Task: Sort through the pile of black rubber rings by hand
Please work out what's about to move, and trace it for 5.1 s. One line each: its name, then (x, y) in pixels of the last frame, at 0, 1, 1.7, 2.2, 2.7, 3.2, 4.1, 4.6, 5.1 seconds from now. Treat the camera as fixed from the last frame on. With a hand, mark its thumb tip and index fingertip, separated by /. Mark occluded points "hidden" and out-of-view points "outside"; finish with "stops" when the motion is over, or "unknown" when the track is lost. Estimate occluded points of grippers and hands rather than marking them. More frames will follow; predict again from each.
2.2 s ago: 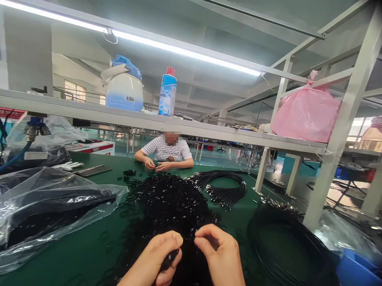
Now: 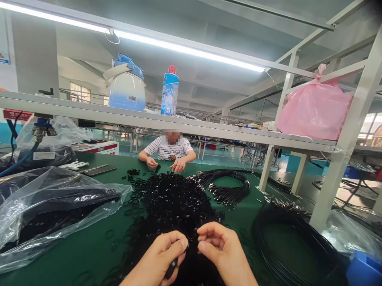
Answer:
bunch of black rubber rings: (171, 268) (172, 262) (173, 250) (180, 273) (177, 273) (176, 265) hidden hidden hidden
left hand: (190, 234)/(184, 256) (193, 237)/(190, 236) (201, 247)/(192, 262) (198, 235)/(203, 242) (188, 232)/(196, 248) (193, 234)/(194, 247) (195, 243)/(193, 260) (182, 225)/(179, 246) (185, 226)/(180, 241)
right hand: (199, 247)/(197, 234) (222, 250)/(213, 248) (223, 255)/(218, 261) (197, 256)/(192, 266) (181, 273)/(174, 262) (203, 240)/(201, 239) (196, 256)/(189, 251) unknown

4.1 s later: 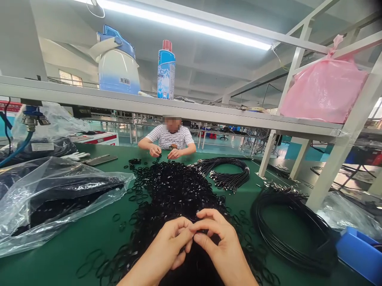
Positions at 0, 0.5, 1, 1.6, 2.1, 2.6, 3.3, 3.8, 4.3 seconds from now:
bunch of black rubber rings: hidden hidden hidden hidden (162, 234) (177, 238) (178, 235) (176, 236) (174, 235)
black rubber ring: hidden hidden hidden hidden hidden hidden (201, 219) (196, 221) (198, 226)
left hand: (196, 224)/(195, 238) (183, 209)/(181, 227) (186, 209)/(182, 222) (179, 243)/(177, 243) (174, 203)/(181, 209) (180, 212)/(186, 212) (182, 216)/(185, 212) (181, 213)/(187, 209) (180, 214)/(185, 210)

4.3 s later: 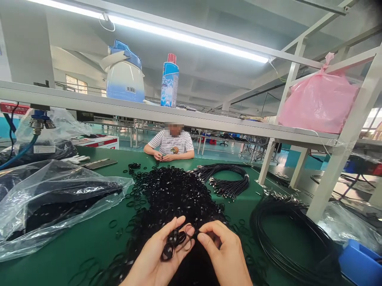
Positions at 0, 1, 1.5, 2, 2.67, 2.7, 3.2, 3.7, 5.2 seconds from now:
bunch of black rubber rings: (173, 243) (177, 247) (174, 249) (175, 247) (176, 240) (176, 240) hidden hidden (194, 238)
black rubber ring: (196, 234) (190, 239) (204, 235) hidden hidden hidden hidden hidden hidden
black rubber ring: hidden hidden hidden hidden (196, 234) (196, 234) (204, 232) (194, 236) hidden
left hand: (179, 221)/(184, 218) (187, 224)/(193, 221) (188, 220)/(194, 225) (184, 218)/(191, 220) (198, 231)/(196, 237) (198, 230)/(196, 237) (184, 217)/(186, 221) (193, 231)/(192, 239) (195, 235)/(199, 228)
right hand: (201, 234)/(197, 238) (199, 236)/(196, 234) (210, 227)/(204, 230) (175, 266)/(171, 254) (197, 238)/(195, 234) (197, 238)/(195, 234) (203, 234)/(200, 228) (200, 241)/(195, 237) (203, 240)/(195, 233)

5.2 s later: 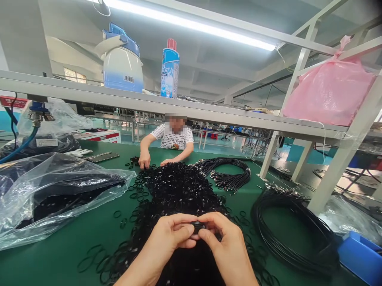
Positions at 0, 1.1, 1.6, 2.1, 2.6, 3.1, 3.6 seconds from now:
black rubber ring: hidden hidden (198, 226) (202, 230) (209, 227) (208, 228) (206, 228)
left hand: (197, 225)/(201, 219) (193, 218)/(195, 213) (198, 222)/(198, 219) (187, 209)/(189, 207) (180, 203)/(180, 204) (185, 208)/(186, 214) (197, 220)/(193, 234)
right hand: (204, 230)/(197, 224) (210, 218)/(204, 219) (201, 226)/(200, 235) (201, 226)/(202, 229) (205, 223)/(203, 225) (207, 223)/(203, 226) (200, 223)/(198, 223)

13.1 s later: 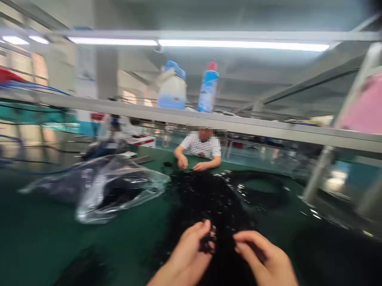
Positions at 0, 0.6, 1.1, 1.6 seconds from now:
bunch of black rubber rings: (207, 241) (217, 248) (217, 251) (216, 255)
black rubber ring: hidden (243, 233) (236, 236) (231, 238)
left hand: (212, 223)/(215, 226) (231, 229)/(226, 242) (238, 234)/(232, 244) (236, 235)/(232, 248)
right hand: (243, 242)/(240, 240) (241, 235)/(235, 233) (237, 243)/(233, 240) (235, 245)/(234, 240)

